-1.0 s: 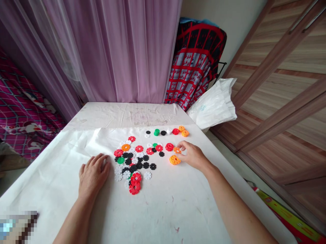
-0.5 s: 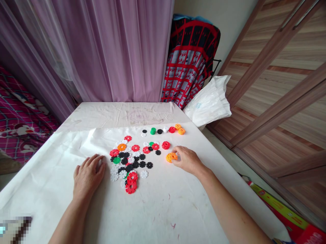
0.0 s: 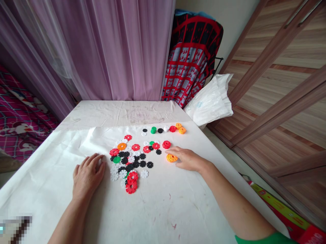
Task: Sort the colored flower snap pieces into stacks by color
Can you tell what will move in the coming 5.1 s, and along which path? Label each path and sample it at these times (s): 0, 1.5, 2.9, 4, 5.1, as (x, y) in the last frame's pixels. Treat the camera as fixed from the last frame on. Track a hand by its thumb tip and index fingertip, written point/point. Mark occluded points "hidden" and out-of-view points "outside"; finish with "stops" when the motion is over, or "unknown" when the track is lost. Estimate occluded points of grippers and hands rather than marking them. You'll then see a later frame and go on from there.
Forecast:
orange flower piece: (122, 146) (117, 150) (171, 155) hidden hidden
stack of orange flower pieces: (172, 159) (172, 159) (172, 159) (185, 135) (186, 135)
right hand: (179, 163)/(165, 152) (116, 153)/(117, 146) (174, 151)/(172, 150) (184, 140)/(186, 133) (192, 142)/(188, 142)

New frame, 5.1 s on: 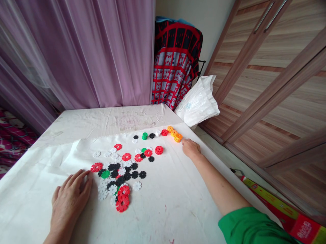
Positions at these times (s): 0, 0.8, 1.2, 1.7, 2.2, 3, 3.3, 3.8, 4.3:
red flower piece: (124, 192) (124, 192) (124, 192) (137, 176) (135, 171) (159, 150) stops
left hand: (89, 177)/(90, 172) (89, 178)/(90, 172) (125, 206)/(124, 184) (113, 175)/(114, 164) (102, 175)/(100, 167) (104, 176)/(102, 167) stops
right hand: (185, 145)/(181, 145) (176, 157)/(171, 155) (152, 176)/(146, 178) (138, 180)/(135, 170) (139, 174)/(135, 171) (161, 144)/(161, 145) (161, 143)/(161, 144) (159, 153)/(157, 147) (155, 154)/(154, 156)

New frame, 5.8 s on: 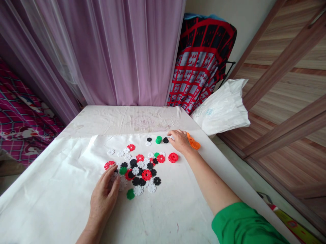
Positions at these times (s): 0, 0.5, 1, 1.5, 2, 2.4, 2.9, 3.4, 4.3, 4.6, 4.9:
red flower piece: (160, 159) (160, 159) (161, 159) (177, 148) (174, 156) stops
white flower piece: hidden hidden hidden (163, 154) (163, 154) (164, 153) (174, 176) (174, 178) hidden hidden hidden
white flower piece: (151, 188) (151, 188) (151, 188) (151, 188) (151, 188) (151, 188) (151, 188) (151, 188) (174, 174) (173, 174) (171, 175)
left hand: (118, 176)/(117, 166) (116, 175)/(114, 165) (109, 175)/(109, 166) stops
right hand: (170, 138)/(167, 137) (161, 162)/(160, 159) (160, 163)/(160, 157) (177, 152)/(177, 147) (175, 157)/(173, 151) (164, 155)/(162, 153) (175, 179)/(170, 176) (156, 203)/(153, 200) (176, 177)/(176, 174) (174, 177)/(174, 174) (172, 174)/(174, 167)

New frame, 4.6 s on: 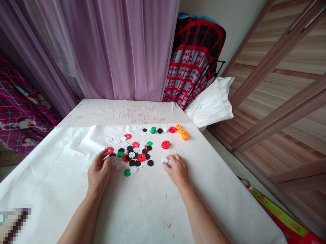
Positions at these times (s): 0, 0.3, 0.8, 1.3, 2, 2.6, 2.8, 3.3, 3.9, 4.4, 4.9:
white flower piece: hidden hidden (144, 164) (144, 164) (143, 167) (163, 160) (163, 160) (163, 160) (163, 161) (162, 161) hidden
white flower piece: hidden hidden hidden hidden hidden (141, 164) (141, 164) (141, 164) (141, 165) (171, 158) (163, 160)
right hand: (165, 163)/(166, 160) (164, 159)/(166, 154) (166, 152)/(169, 147) (161, 155)/(157, 154) (142, 169)/(142, 165) (165, 161)/(165, 158) (164, 162)/(164, 159) (162, 161)/(159, 157) (138, 168)/(139, 163) (167, 158)/(168, 156) (163, 162)/(163, 159)

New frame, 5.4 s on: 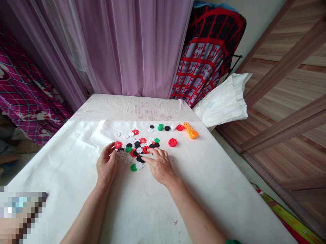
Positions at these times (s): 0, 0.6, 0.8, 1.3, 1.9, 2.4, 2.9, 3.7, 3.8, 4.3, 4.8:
white flower piece: (140, 165) (140, 165) (140, 165) (145, 168) (170, 157) (169, 156) (170, 158) hidden hidden hidden hidden
white flower piece: hidden hidden hidden hidden (144, 168) (144, 168) (144, 170) (170, 157) (169, 157) hidden hidden
black flower piece: (142, 159) (149, 157) (149, 157) (149, 156) (149, 156) (149, 156) (149, 156) (149, 156) (149, 156) hidden hidden
right hand: (150, 161)/(141, 159) (150, 159)/(143, 156) (139, 168)/(140, 164) (144, 170)/(144, 166) (171, 159)/(170, 155) (170, 158)/(169, 153) (143, 174)/(142, 168) (170, 159)/(171, 155) (170, 159)/(171, 155) (148, 154)/(145, 148) (144, 155)/(146, 152)

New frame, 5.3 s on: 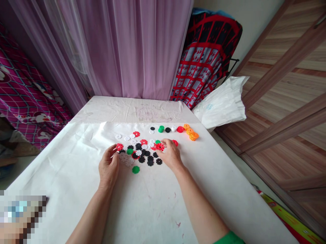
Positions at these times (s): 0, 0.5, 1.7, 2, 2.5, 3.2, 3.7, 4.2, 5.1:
red flower piece: (160, 146) (175, 141) (174, 143) (174, 143) (174, 143) (174, 143) hidden hidden hidden
red flower piece: (154, 147) (154, 147) (154, 146) (153, 146) (153, 146) (177, 140) (173, 143) stops
left hand: (117, 153)/(116, 145) (117, 152)/(117, 146) (117, 153)/(117, 145) (117, 153)/(117, 145) (117, 153)/(117, 145) (118, 152)/(117, 145) (117, 153)/(117, 145) (117, 153)/(117, 145) (110, 153)/(109, 146)
right hand: (158, 150)/(159, 142) (172, 144)/(174, 137) (153, 147)/(153, 148) (153, 151)/(151, 142) (154, 149)/(152, 144) (178, 143)/(178, 135) (173, 141)/(172, 138) (134, 170)/(133, 160) (132, 161)/(135, 156)

